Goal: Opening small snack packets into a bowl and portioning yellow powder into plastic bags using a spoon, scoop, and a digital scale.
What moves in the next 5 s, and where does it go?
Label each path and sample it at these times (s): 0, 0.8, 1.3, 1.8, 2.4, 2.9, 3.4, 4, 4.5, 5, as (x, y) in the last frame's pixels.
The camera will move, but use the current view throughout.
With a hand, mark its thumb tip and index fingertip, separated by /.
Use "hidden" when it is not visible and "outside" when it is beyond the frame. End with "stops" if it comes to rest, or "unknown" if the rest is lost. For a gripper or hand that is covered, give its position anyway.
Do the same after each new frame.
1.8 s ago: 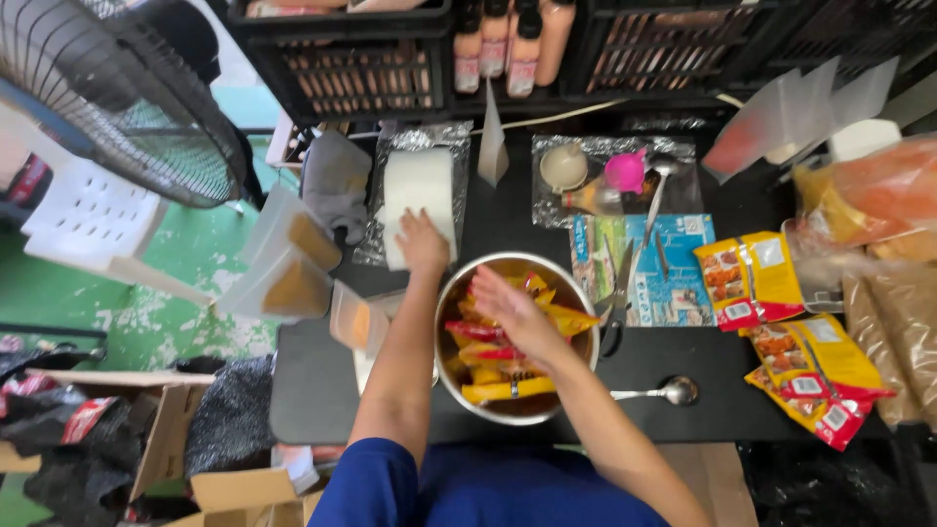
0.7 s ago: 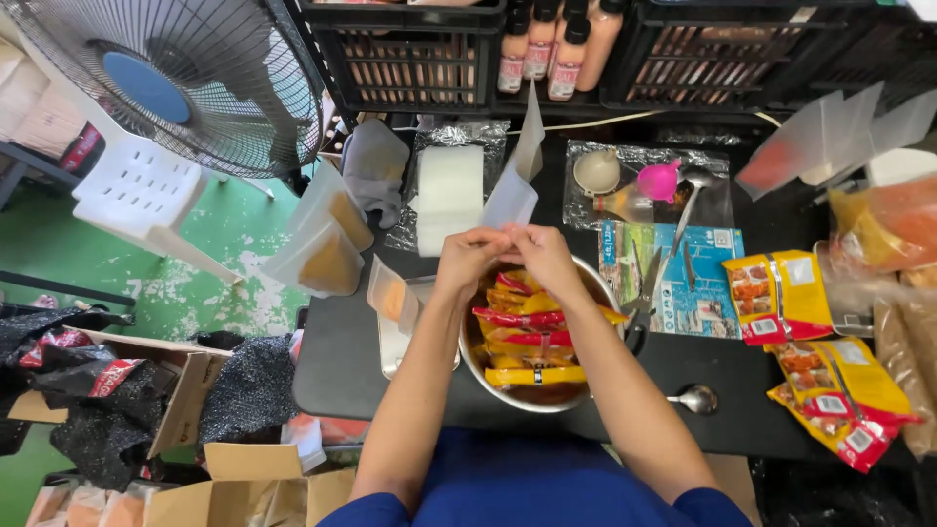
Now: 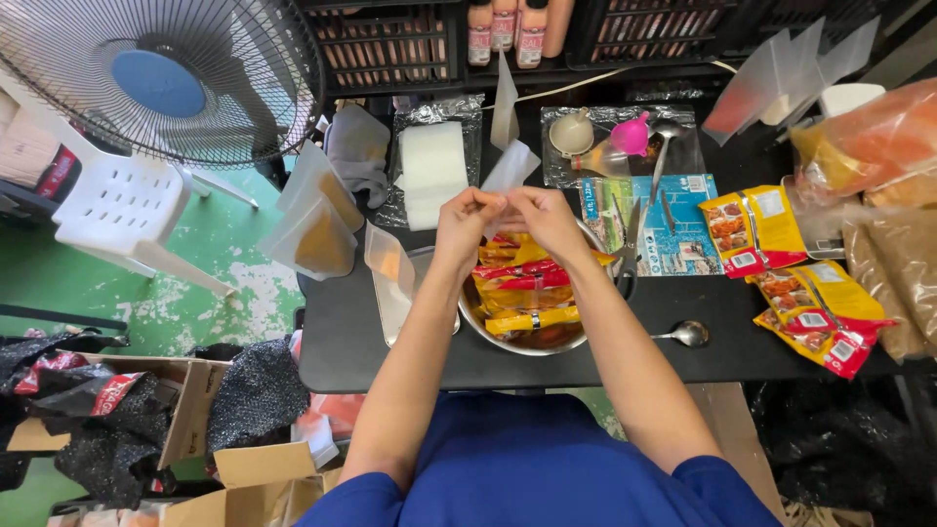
clear plastic pouch: (508, 173) (507, 162) (530, 165) (557, 168) (563, 184) (564, 177) (561, 218) (551, 184) (533, 139) (516, 153)
clear cut-bottle funnel: (603, 158) (603, 158) (603, 158) (603, 158) (603, 158) (603, 158) (603, 158) (604, 161) (654, 62) (543, 105)
left hand: (502, 202)/(501, 202) (492, 171)/(486, 173) (562, 152)/(557, 148) (486, 153)/(493, 159) (502, 156)/(506, 159) (508, 149)/(506, 155) (577, 265)/(610, 179) (589, 209)/(606, 158) (569, 160)/(523, 98) (561, 162)/(509, 94)
right hand: (504, 192)/(491, 195) (519, 184)/(534, 168) (533, 198)/(528, 189) (605, 203)/(616, 157) (603, 210)/(614, 164) (604, 211)/(618, 165) (594, 223)/(595, 191) (611, 172)/(635, 161) (681, 107)/(673, 103) (652, 239)/(656, 233)

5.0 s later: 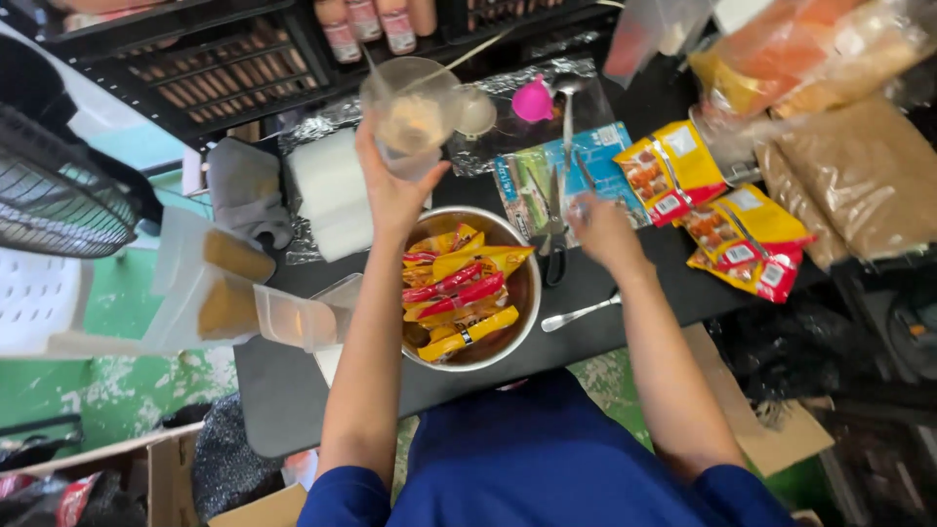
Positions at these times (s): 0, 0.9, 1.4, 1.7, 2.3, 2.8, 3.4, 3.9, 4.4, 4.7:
clear plastic pouch: (408, 155) (511, 173) (302, 237) (173, 366) (269, 397) (255, 401) (252, 399) (261, 386) (271, 385) (263, 393)
clear cut-bottle funnel: (411, 107) (520, 123) (236, 176) (71, 335) (239, 376) (227, 377) (216, 367) (235, 354) (243, 353) (228, 366)
metal spoon: (586, 310) (639, 290) (473, 200) (342, 257) (277, 326) (296, 324) (305, 319) (306, 313) (240, 422) (258, 355)
left hand: (450, 163)/(368, 106) (544, 185)/(493, 112) (334, 224)/(224, 174) (201, 355)/(54, 332) (294, 389)/(214, 366) (290, 403)/(202, 356) (287, 399)/(198, 356) (293, 389)/(213, 350) (300, 376)/(217, 348) (295, 387)/(201, 360)
right hand: (570, 213)/(574, 204) (631, 273)/(639, 275) (511, 213)/(518, 205) (366, 248)/(380, 235) (273, 320)/(280, 315) (284, 307)/(288, 311) (318, 297)/(311, 292) (329, 295)/(324, 289) (239, 458)/(224, 451) (310, 373)/(302, 359)

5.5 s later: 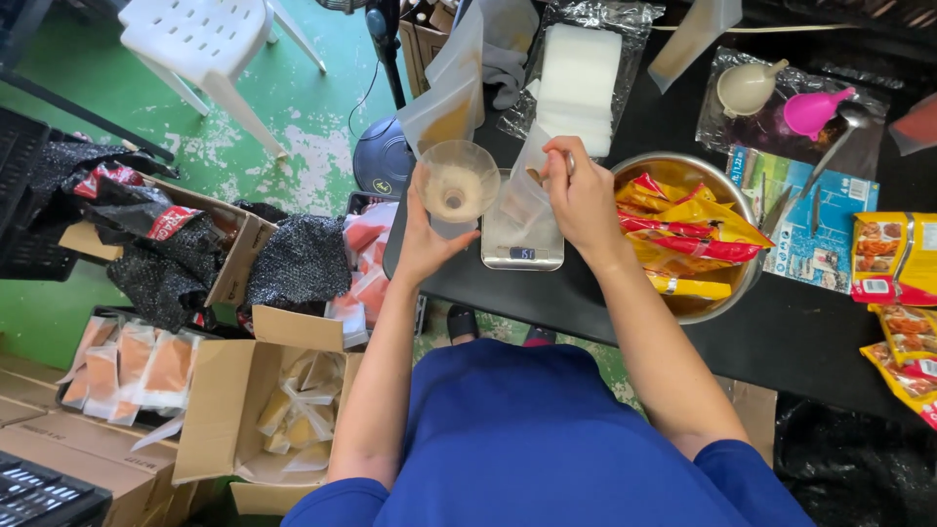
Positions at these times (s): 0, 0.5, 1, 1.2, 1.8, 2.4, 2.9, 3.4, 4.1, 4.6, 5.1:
clear plastic pouch: (452, 222) (453, 221) (460, 218) (462, 220) (462, 220) (455, 223) (456, 222) (466, 221) (463, 224) (457, 218) (621, 233)
clear cut-bottle funnel: (455, 181) (458, 178) (473, 176) (481, 179) (473, 176) (464, 176) (465, 177) (480, 176) (478, 179) (465, 172) (670, 153)
metal spoon: (553, 170) (584, 161) (622, 155) (562, 176) (594, 164) (555, 176) (586, 169) (621, 162) (522, 241) (736, 167) (801, 179)
left hand: (481, 235)/(416, 160) (482, 233)/(422, 159) (486, 230)/(439, 156) (489, 229)/(445, 157) (486, 226)/(437, 158) (481, 229)/(428, 165) (483, 232)/(431, 166) (490, 231)/(447, 162) (491, 228)/(444, 161) (483, 223)/(440, 162) (674, 249)/(649, 109)
right hand: (555, 151)/(546, 153) (627, 138)/(611, 137) (695, 134)/(675, 126) (623, 177)/(595, 177) (669, 180)/(638, 166) (569, 152)/(562, 153) (628, 148)/(614, 145) (688, 144)/(672, 135) (530, 255)/(509, 250) (823, 178)/(811, 175) (878, 178)/(862, 177)

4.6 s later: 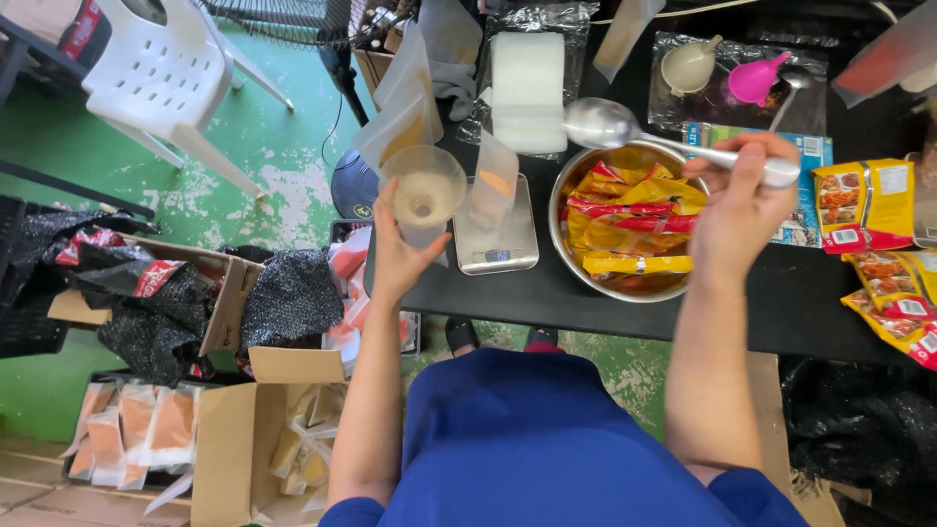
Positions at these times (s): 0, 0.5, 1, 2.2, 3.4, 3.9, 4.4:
clear plastic pouch: (423, 231) (588, 213) (710, 43) (611, 97) stops
clear cut-bottle funnel: (423, 186) (598, 140) outside (675, 31) stops
metal spoon: (671, 143) (747, 145) outside hidden (667, 170) stops
clear pouch of orange powder: (493, 183) (493, 183) (493, 183) (493, 183) (461, 224) (442, 226) (514, 167)
left hand: (447, 232)/(396, 180) (613, 229)/(567, 102) (732, 48)/outside (646, 126)/(639, 71) (454, 167)/(467, 185) (426, 185)/(434, 198) (413, 114)/(404, 113)
right hand: (751, 142)/(740, 141) (812, 134)/(799, 135) outside (662, 179)/(649, 173) (461, 165)/(469, 170) (489, 212)/(499, 220) (537, 176)/(544, 196)

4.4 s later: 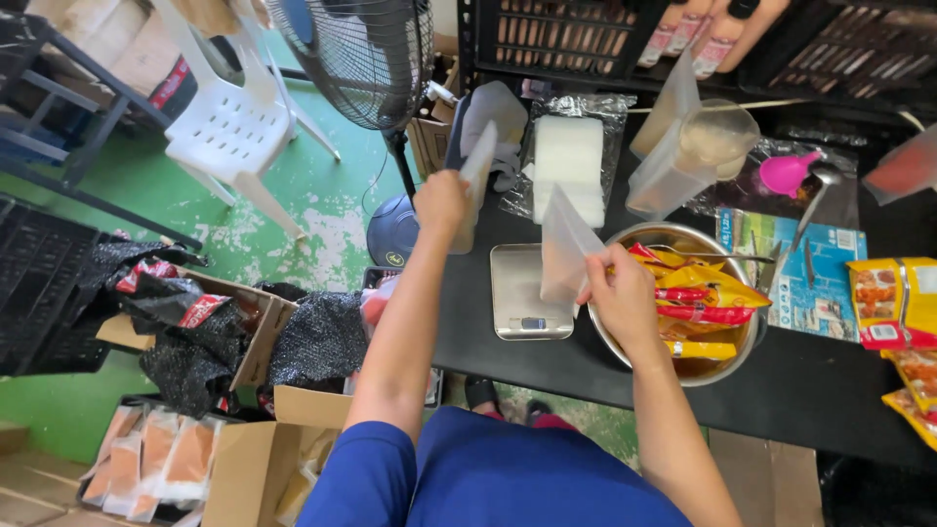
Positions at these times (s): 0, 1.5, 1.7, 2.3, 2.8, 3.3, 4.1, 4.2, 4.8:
clear plastic pouch: (666, 179) (666, 179) (666, 179) (666, 179) (666, 179) (676, 174) (662, 158) (627, 173) (547, 276)
clear cut-bottle funnel: (714, 139) (714, 139) (714, 139) (714, 139) (714, 139) (707, 126) (690, 105) (656, 119) (561, 238)
metal spoon: (717, 256) (717, 256) (717, 256) (717, 256) (717, 256) (804, 251) (783, 218) (767, 224) (795, 257)
clear pouch of orange powder: (568, 252) (313, 465) (307, 459) (303, 493) stops
pair of clear pouches of mustard-yellow powder: (471, 183) outside outside outside hidden hidden hidden hidden hidden
left hand: (465, 186)/(456, 184) outside outside (371, 419)/(381, 412) (598, 311)/(608, 304) (679, 200)/(648, 193) (680, 168)/(643, 95) (649, 182)/(607, 109) (578, 286)/(510, 219)
right hand: (586, 259)/(591, 277) (255, 522)/(265, 508) outside/(254, 515) (356, 435)/(347, 414) (603, 314)/(599, 301) (738, 248)/(745, 258) (754, 240)/(755, 231) (746, 239)/(746, 230) (704, 330)/(705, 293)

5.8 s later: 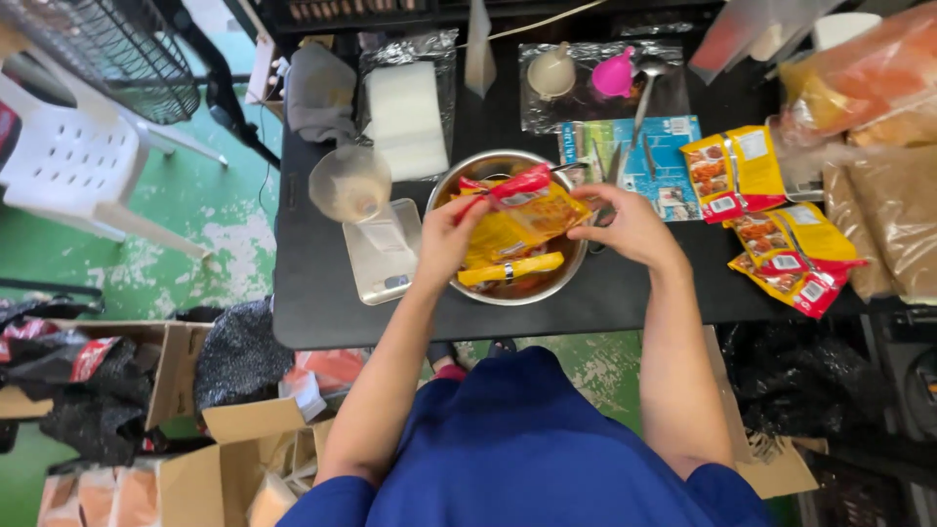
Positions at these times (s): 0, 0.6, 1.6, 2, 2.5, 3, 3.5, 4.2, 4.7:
yellow and red seasoning packet: (520, 212) (524, 200) (367, 111) (355, 121) (351, 136) (345, 137) (354, 141) (348, 139) (344, 137)
left hand: (491, 203)/(494, 198) (465, 192)/(473, 180) (334, 178)/(328, 186) (345, 189)/(338, 186) (335, 192)/(328, 186) (324, 192)/(328, 185) (312, 189)/(314, 177) (300, 188)/(302, 173) (297, 191)/(298, 177)
right hand: (568, 237)/(574, 193) (591, 190)/(601, 188) (417, 136)/(416, 116) (403, 115)/(394, 100) (386, 117)/(380, 107) (387, 113)/(379, 111) (403, 118)/(391, 112) (402, 154)/(388, 120) (418, 114)/(405, 104)

